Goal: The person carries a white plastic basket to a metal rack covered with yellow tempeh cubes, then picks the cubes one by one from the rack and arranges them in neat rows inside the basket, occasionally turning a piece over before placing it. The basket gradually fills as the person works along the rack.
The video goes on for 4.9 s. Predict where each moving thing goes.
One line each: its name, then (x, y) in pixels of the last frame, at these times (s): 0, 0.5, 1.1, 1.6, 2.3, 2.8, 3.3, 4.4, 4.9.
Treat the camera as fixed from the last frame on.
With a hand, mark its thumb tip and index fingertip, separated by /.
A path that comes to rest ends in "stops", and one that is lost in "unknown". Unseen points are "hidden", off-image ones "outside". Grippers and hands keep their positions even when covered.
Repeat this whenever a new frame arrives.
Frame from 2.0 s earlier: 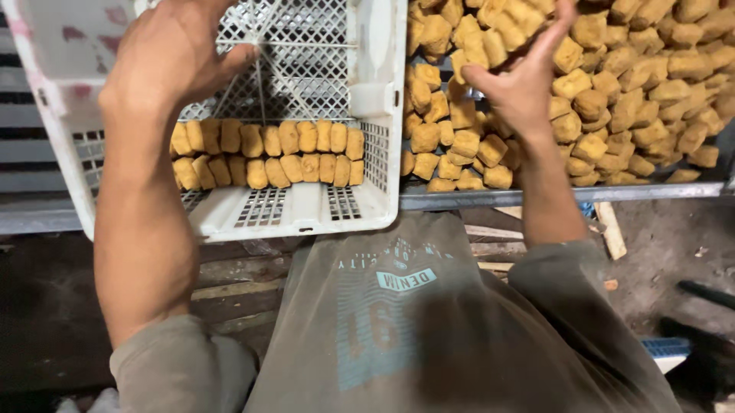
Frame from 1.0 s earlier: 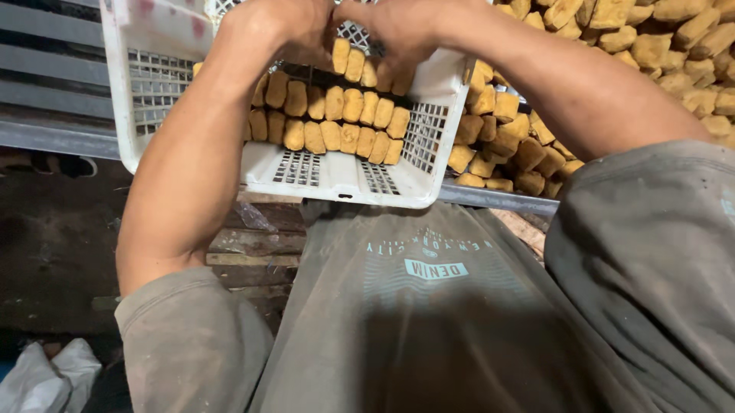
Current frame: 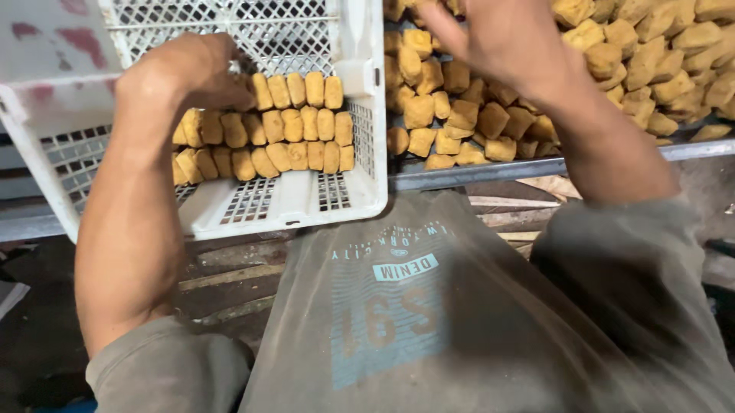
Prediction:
bunch of yellow tempeh cubes: hidden (427, 71) (459, 76) (459, 70) (454, 41) (463, 21) (445, 14) outside (141, 43)
left hand: (243, 100)/(224, 65) (227, 67)/(198, 9) (225, 62)/(200, 0) (224, 62)/(195, 4) (226, 62)/(199, 1) (226, 59)/outside (233, 62)/outside unknown
right hand: (423, 31)/(427, 7) (427, 104)/(424, 80) (462, 97)/(470, 67) (458, 90)/(466, 62) (436, 61)/(457, 32) (440, 49)/outside (419, 49)/outside (434, 37)/outside (205, 87)/(105, 20)

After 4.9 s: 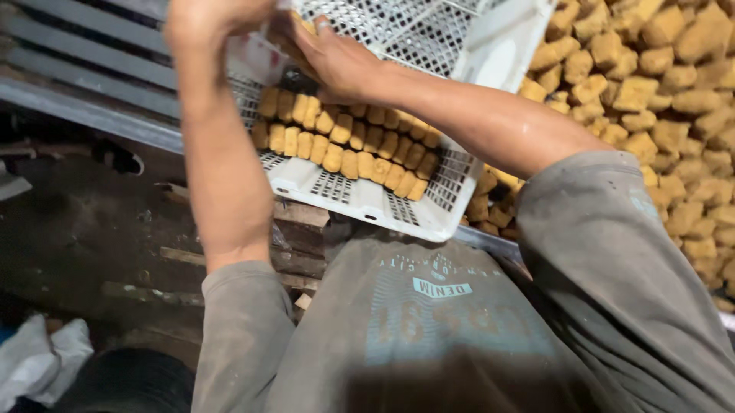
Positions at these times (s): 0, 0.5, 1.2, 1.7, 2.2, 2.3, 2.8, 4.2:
bunch of yellow tempeh cubes: (299, 40) (309, 71) (291, 100) (324, 87) stops
bunch of yellow tempeh cubes: hidden hidden hidden hidden hidden hidden (528, 166) (498, 170)
right hand: (324, 91)/(287, 14) (334, 98)/(330, 79) (279, 78)/(270, 49) (470, 8)/outside (518, 155)/(533, 129) (521, 164)/(539, 135) (524, 175)/(538, 168) (488, 189)/(505, 165)

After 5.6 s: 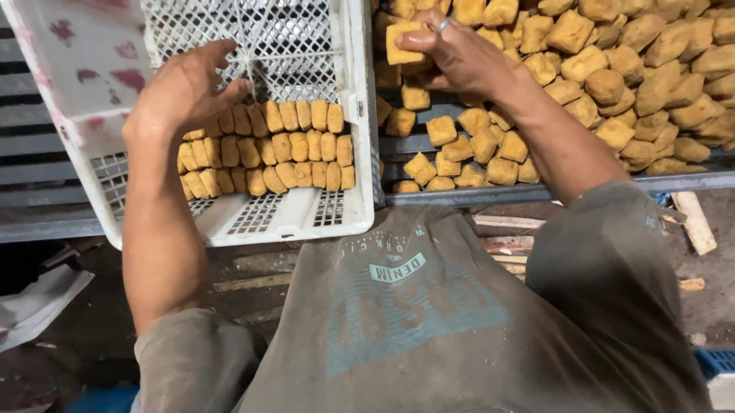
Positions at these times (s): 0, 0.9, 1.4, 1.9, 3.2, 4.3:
bunch of yellow tempeh cubes: (409, 48) outside hidden hidden outside (297, 69)
left hand: (244, 86)/(226, 43) (246, 72)/(226, 33) (238, 55)/(224, 12) (225, 58)/(205, 11) (223, 59)/(201, 15) (272, 90)/(269, 52)
right hand: (416, 76)/(401, 35) outside unknown

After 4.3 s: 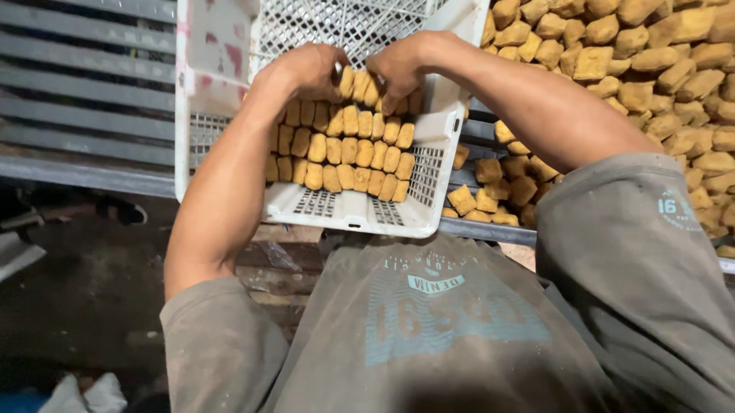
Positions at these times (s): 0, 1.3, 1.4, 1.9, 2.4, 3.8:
bunch of yellow tempeh cubes: hidden hidden hidden hidden (535, 145) (558, 78)
left hand: (340, 103)/(344, 70) (349, 98)/(355, 66) (353, 108)/(348, 90) (342, 95)/(323, 45) (338, 92)/(330, 41) (333, 79)/(323, 25)
right hand: (386, 114)/(376, 74) (413, 26)/outside (492, 23)/outside (498, 175)/(501, 148) (525, 155)/(543, 135) (531, 86)/(566, 66)

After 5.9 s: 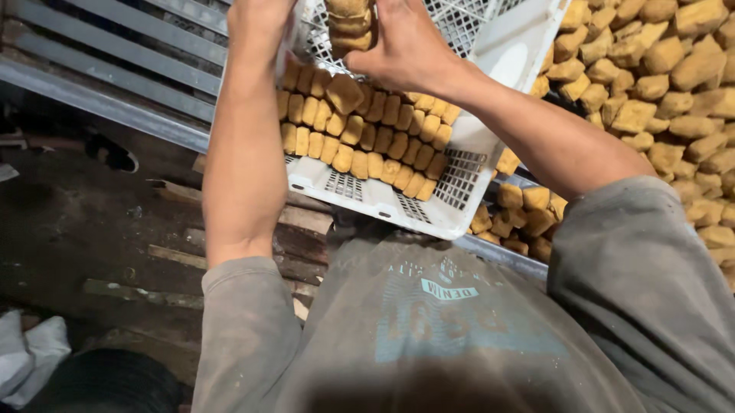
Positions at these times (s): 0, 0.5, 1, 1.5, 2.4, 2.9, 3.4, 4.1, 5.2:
bunch of yellow tempeh cubes: (349, 25) (317, 42) (334, 42) (345, 51) (373, 71) stops
bunch of yellow tempeh cubes: hidden hidden hidden hidden hidden hidden hidden (554, 189) (558, 149)
right hand: (353, 57)/outside (328, 94)/(319, 28) (341, 50)/(330, 20) (365, 72)/(349, 44) unknown

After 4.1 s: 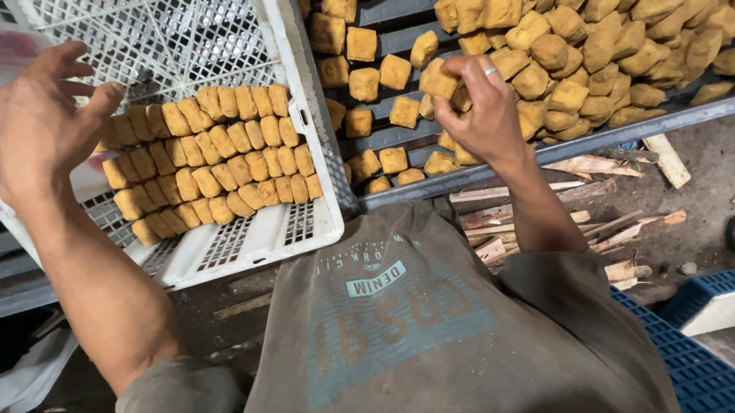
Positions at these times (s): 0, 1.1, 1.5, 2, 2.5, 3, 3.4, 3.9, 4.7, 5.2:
bunch of yellow tempeh cubes: (440, 79) (427, 27) (394, 52) (365, 69) (357, 122) (286, 38) (189, 55) (230, 75) (235, 62) (235, 62)
left hand: (117, 88)/(75, 52) (120, 90)/(76, 41) (121, 94)/(79, 47) (123, 94)/(83, 47) (133, 93)/(95, 45) (140, 76)/(116, 44) (174, 76)/(143, 19) (207, 80)/(181, 65) (199, 70)/(176, 46) (203, 56)/(182, 20)
right hand: (438, 98)/(448, 75) (413, 42)/(434, 16) (390, 79)/(400, 38) (370, 101)/(363, 68) (367, 150)/(355, 123) (314, 59)/(317, 21) (253, 65)/(179, 51) (265, 74)/(237, 63) (402, 124)/(395, 105) unknown

